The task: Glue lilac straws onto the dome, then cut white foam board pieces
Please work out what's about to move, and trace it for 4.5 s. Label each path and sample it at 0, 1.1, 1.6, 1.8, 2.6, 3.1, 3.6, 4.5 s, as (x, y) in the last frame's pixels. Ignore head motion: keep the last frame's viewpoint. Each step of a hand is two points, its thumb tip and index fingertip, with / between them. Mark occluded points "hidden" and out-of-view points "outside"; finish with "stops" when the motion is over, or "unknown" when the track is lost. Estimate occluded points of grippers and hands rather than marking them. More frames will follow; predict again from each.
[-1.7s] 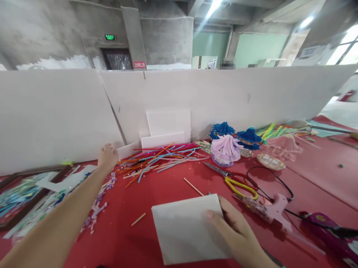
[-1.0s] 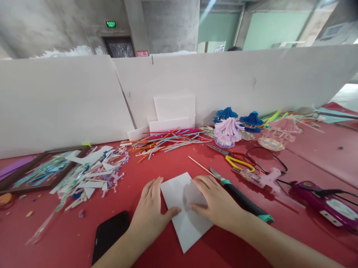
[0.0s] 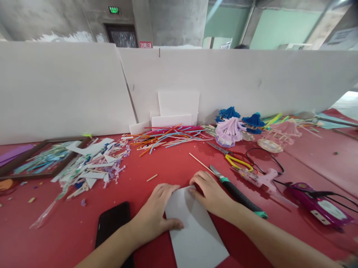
white foam board piece: (195, 227) (171, 201) (179, 208) (186, 214) (188, 215) (189, 216) (190, 215) (180, 200)
short wooden stick: (152, 177) (152, 177) (152, 177) (152, 177) (169, 185) (180, 196) (196, 175) (194, 177)
left hand: (186, 229)/(181, 189) (160, 184)/(159, 183) (150, 173)/(150, 170) (149, 175)/(148, 171) (165, 186)/(165, 189) (177, 203)/(178, 204) (182, 235)/(193, 213) (173, 209)/(171, 178)
right hand: (191, 188)/(191, 188) (184, 184)/(178, 178) (186, 194)/(185, 182) (193, 194)/(189, 180) (186, 203)/(184, 184) (186, 200)/(178, 199) (202, 175)/(196, 176) (199, 177)/(195, 179)

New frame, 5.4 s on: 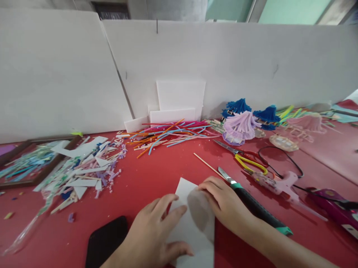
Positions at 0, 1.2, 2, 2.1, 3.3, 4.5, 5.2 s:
white foam board piece: (193, 222) (205, 252) stops
short wooden stick: (199, 190) (188, 204) (184, 207) (183, 209) (187, 215) stops
left hand: (194, 255)/(185, 210) (181, 219)/(179, 207) (175, 211)/(177, 215) (176, 210)/(178, 212) outside/(199, 238) outside/(197, 235) outside/(197, 234)
right hand: (205, 189)/(198, 192) (196, 202)/(189, 196) (192, 210)/(188, 204) (193, 208)/(189, 209) (193, 213)/(189, 218) (196, 210)/(189, 215) (194, 210)/(187, 215)

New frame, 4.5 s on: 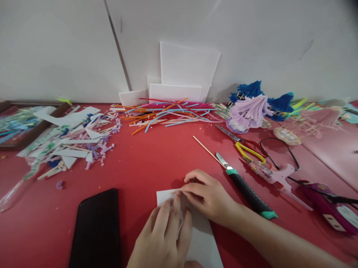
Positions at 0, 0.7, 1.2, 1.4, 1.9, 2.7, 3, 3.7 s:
left hand: (197, 264)/(186, 212) (196, 258)/(186, 211) (191, 253)/(185, 212) (193, 256)/(186, 211) (176, 227)/(183, 213) (188, 233)/(184, 212) (188, 232)/(185, 215) (180, 227)/(183, 219)
right hand: (187, 191)/(180, 194) (186, 191)/(178, 194) (185, 191)/(178, 194) (185, 191)/(178, 194) (185, 189)/(180, 184) (243, 201)/(226, 178) unknown

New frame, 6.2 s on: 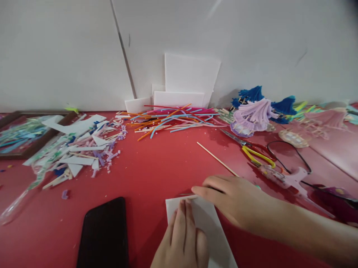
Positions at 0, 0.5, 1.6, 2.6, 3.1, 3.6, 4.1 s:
right hand: (217, 196)/(192, 190) (215, 195)/(187, 196) (211, 201)/(188, 199) (216, 200)/(191, 198) (216, 199)/(190, 197) (220, 199)/(192, 197) (223, 199)/(194, 197)

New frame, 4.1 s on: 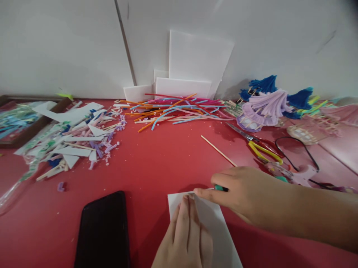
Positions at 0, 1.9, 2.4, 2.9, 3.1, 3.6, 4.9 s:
black and teal utility knife: (229, 188) (237, 186) (238, 185) (230, 171) (227, 167) (229, 164) (234, 164)
right hand: (229, 196)/(197, 193) (235, 193)/(204, 191) (238, 197)/(207, 193) unknown

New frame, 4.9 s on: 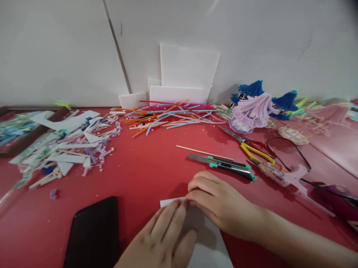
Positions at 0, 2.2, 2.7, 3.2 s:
white foam board piece: (197, 234) hidden (206, 238) (204, 239)

